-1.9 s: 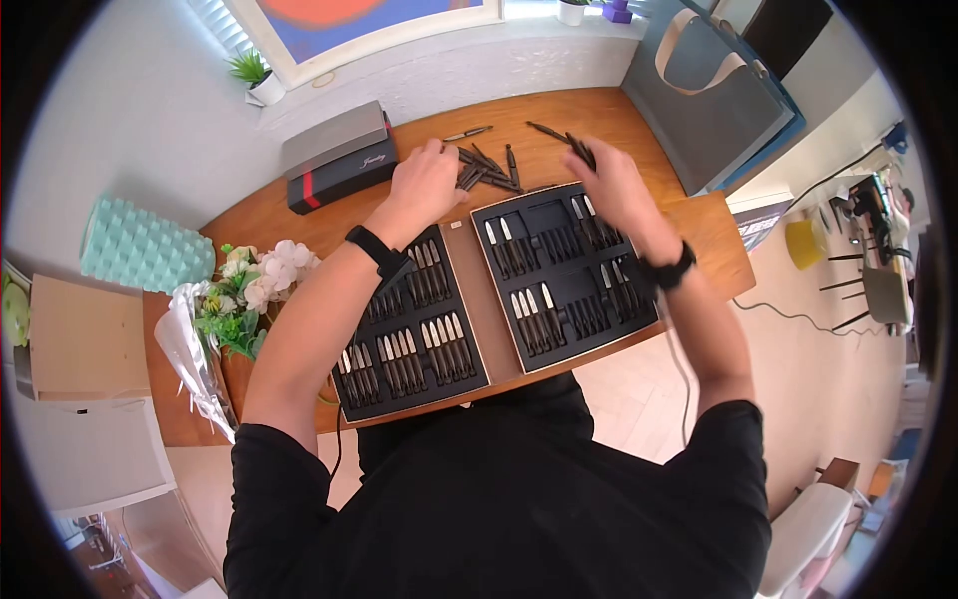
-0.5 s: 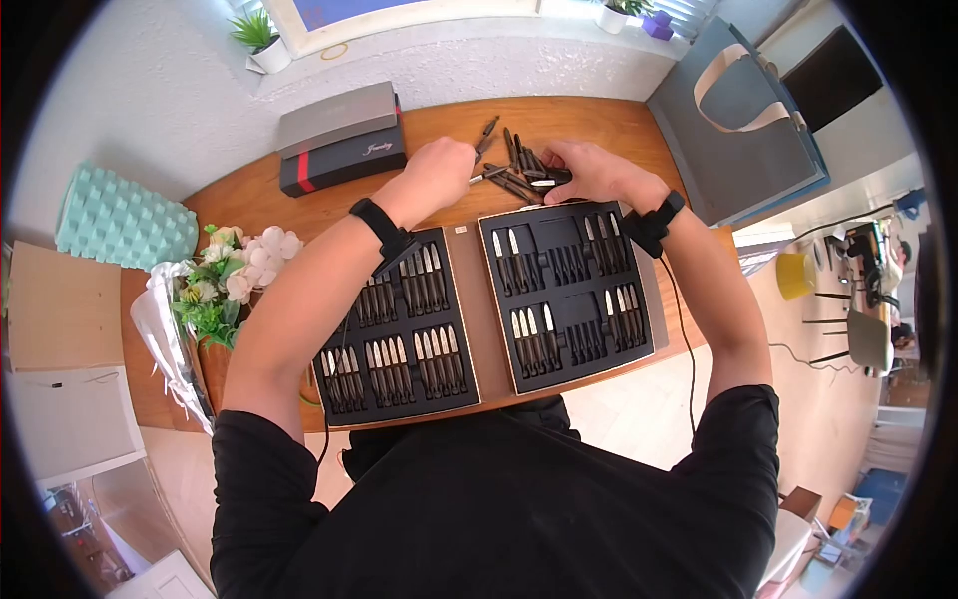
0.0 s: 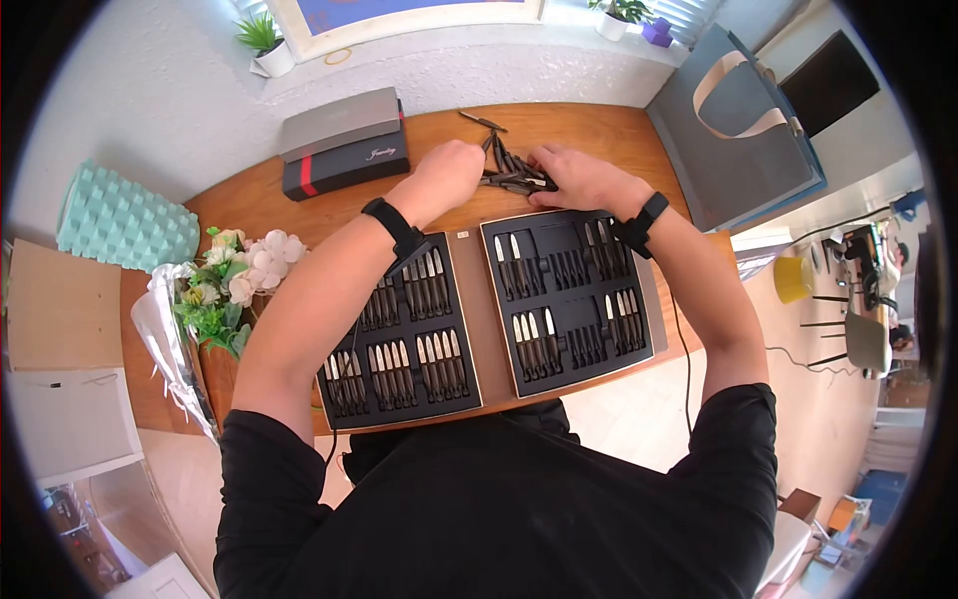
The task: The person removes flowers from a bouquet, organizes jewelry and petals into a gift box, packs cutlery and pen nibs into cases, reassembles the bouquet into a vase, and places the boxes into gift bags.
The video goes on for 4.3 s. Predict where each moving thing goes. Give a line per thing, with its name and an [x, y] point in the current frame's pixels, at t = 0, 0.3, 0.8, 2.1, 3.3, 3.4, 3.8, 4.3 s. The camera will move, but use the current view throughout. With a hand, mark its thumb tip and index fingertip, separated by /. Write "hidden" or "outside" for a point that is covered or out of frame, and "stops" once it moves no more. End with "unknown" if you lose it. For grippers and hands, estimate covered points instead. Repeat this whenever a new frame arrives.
bunch of dark pen nibs: [515, 171] [507, 168] [509, 164] [521, 164] [529, 226] [526, 224] stops
left hand: [468, 187]/[462, 171] [468, 180]/[465, 180] [453, 177]/[448, 182] [502, 111]/[500, 116] [527, 183]/[515, 184] [523, 180]/[511, 177] [514, 196]/[510, 187] [521, 231]/[516, 206]
right hand: [536, 199]/[536, 168] [535, 183]/[538, 167] [560, 169]/[565, 160] [516, 184]/[506, 176] [540, 176]/[505, 191] [539, 176]/[507, 188] [549, 174]/[505, 176] [523, 179]/[505, 181]

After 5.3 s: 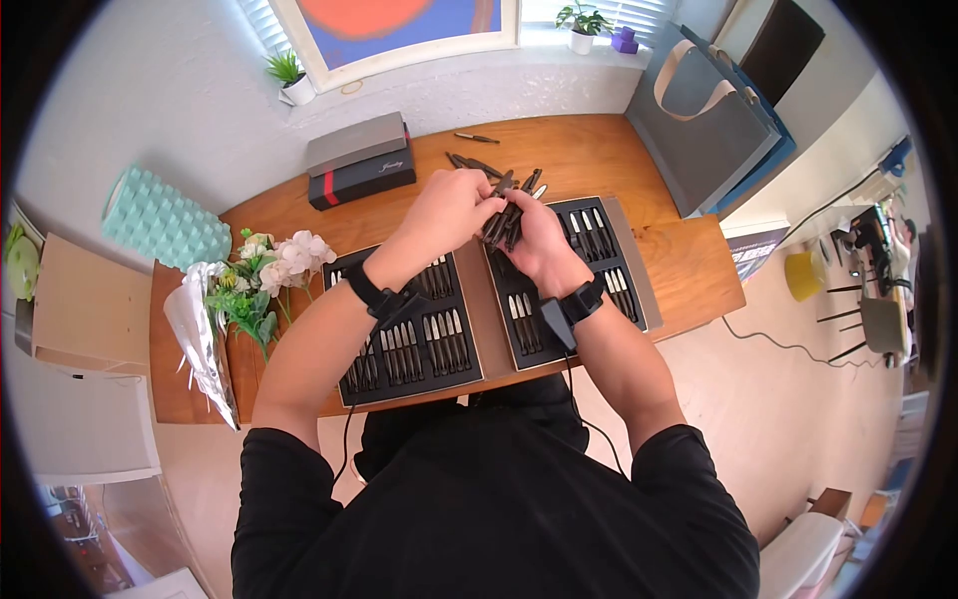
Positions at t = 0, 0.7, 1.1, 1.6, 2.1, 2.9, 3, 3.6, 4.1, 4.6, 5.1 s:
bunch of dark pen nibs: [506, 214] [514, 217] [494, 335] [494, 341] [473, 422] [538, 264] [532, 262] [527, 247] [514, 253] [526, 249] [549, 250]
left hand: [499, 198]/[487, 201] [507, 202]/[498, 191] [527, 249]/[552, 278] [503, 231]/[502, 243] [453, 203]/[438, 203] [470, 170]/[474, 163] [472, 168]/[473, 161] [520, 229]/[502, 229] [527, 221]/[505, 218] [528, 233]/[512, 220] [492, 177]/[494, 170]
right hand: [512, 188]/[494, 191] [511, 188]/[495, 197] [464, 311]/[462, 324] [464, 313]/[473, 331] [456, 446]/[456, 443] [521, 237]/[519, 247] [523, 228]/[519, 236] [551, 208]/[531, 209] [539, 211]/[510, 212] [548, 204]/[519, 206] [548, 220]/[541, 222]

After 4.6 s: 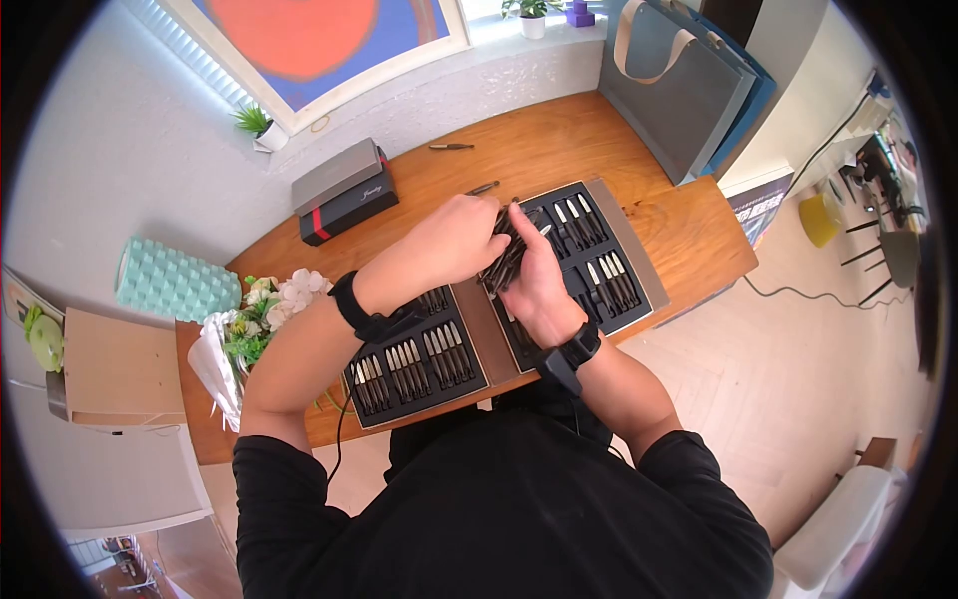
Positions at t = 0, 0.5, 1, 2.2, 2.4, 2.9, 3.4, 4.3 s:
open black pen nib case: [482, 310] [482, 310] [482, 310] [448, 318] [451, 316] [444, 318] [424, 329] [419, 327]
bunch of dark pen nibs: [506, 252] [530, 248] [617, 262] [616, 247] [641, 242] [621, 253] [598, 263] [599, 275]
dark pen nib with silver tip: [452, 147] [452, 147] [459, 147] [306, 379] [304, 378] [305, 378] [292, 388] [317, 399]
left hand: [503, 237]/[486, 225] [470, 184]/[471, 175] [447, 147]/[446, 141] [322, 394]/[311, 402] [318, 394]/[310, 399] [319, 397]/[311, 401] [306, 404]/[298, 407] [330, 406]/[336, 389]
right hand: [520, 203]/[491, 211] [524, 218]/[518, 222] [609, 240]/[601, 235] [597, 248]/[599, 259] [617, 244]/[624, 254] [599, 254]/[609, 270] [576, 262]/[585, 277] [566, 273]/[569, 282]

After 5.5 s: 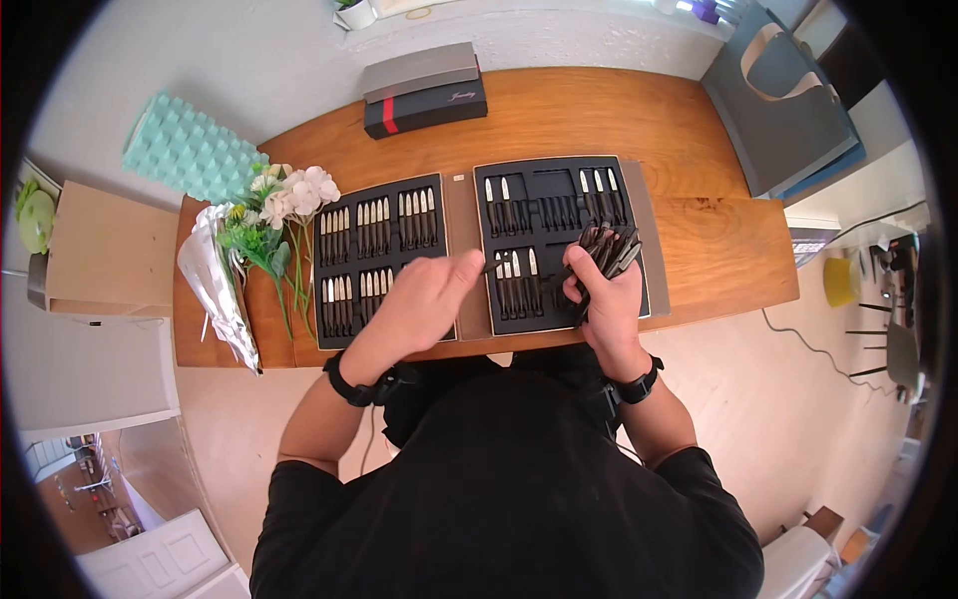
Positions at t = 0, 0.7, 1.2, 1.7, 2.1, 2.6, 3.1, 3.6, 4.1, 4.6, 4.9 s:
bunch of dark pen nibs: [605, 258] [590, 247] stops
dark pen nib with silver tip: [491, 265] [489, 198] [502, 204] [498, 203] [498, 203] [498, 205] hidden hidden hidden hidden hidden
left hand: [478, 256]/[458, 281] [488, 185]/[487, 183] [499, 196]/[497, 189] [498, 208]/[492, 180] [500, 211]/[494, 184] [500, 211]/[496, 186] [538, 217]/[537, 199] [537, 209]/[539, 206] [528, 218]/[528, 215] [512, 216]/[511, 213] [523, 193]/[521, 193]
right hand: [569, 247]/[581, 241] [554, 239]/[568, 232] [554, 238]/[566, 230] [551, 241]/[565, 233] [549, 242]/[563, 233] [548, 243]/[563, 234] [546, 245]/[560, 235] [540, 249]/[552, 237] stops

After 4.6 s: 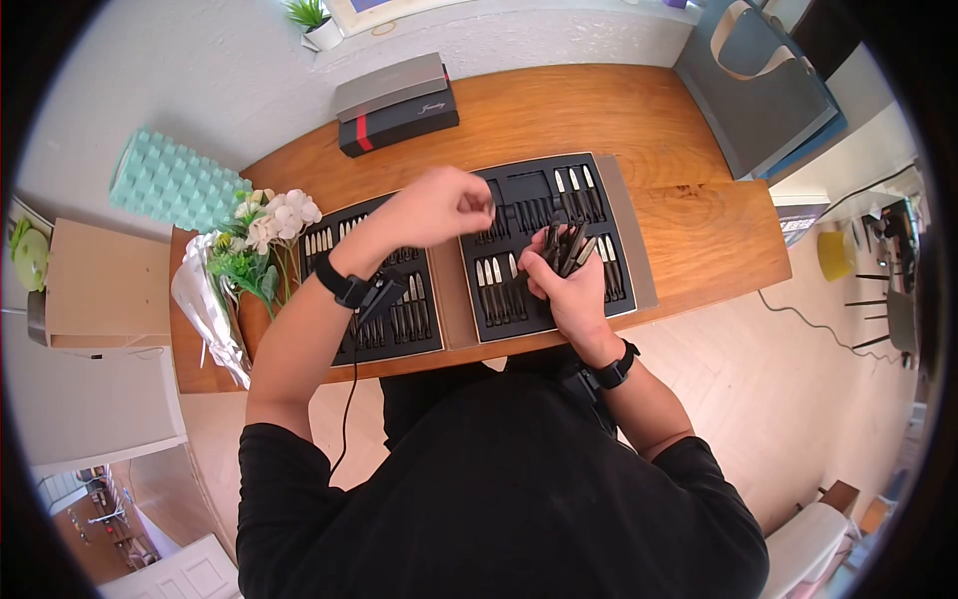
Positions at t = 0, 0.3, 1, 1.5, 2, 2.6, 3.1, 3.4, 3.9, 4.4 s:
left hand: [489, 223]/[487, 220] [498, 199]/[497, 199] [492, 206]/[489, 188] [490, 208]/[482, 191] [526, 263]/[522, 274] [497, 212]/[502, 228] [480, 184]/[488, 186] [495, 195]/[498, 190] [501, 214]/[491, 190] [510, 218]/[501, 192]
right hand: [521, 255]/[533, 242] [519, 259]/[532, 243] [519, 259]/[532, 243] [518, 260]/[531, 244] [537, 244]/[549, 231] [534, 247]/[547, 234] [535, 248]/[547, 234] [533, 249]/[547, 234] [531, 250]/[546, 235] [518, 257]/[531, 242]

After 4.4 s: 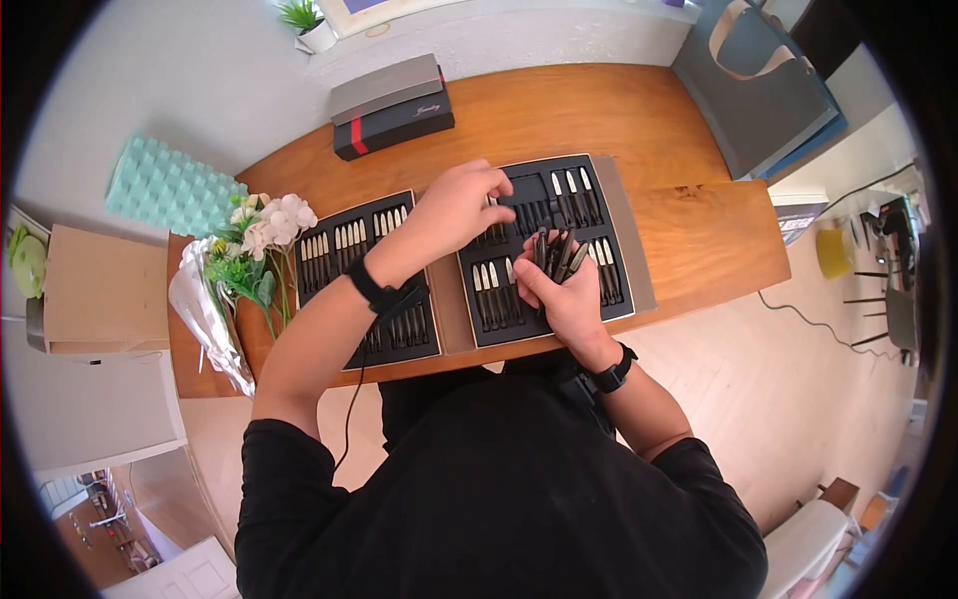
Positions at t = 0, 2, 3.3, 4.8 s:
left hand: [508, 222]/[498, 196] [499, 273]/[488, 247] [505, 287]/[495, 258] [502, 315]/[497, 282]
right hand: [516, 262]/[529, 246] [532, 249]/[547, 241] stops

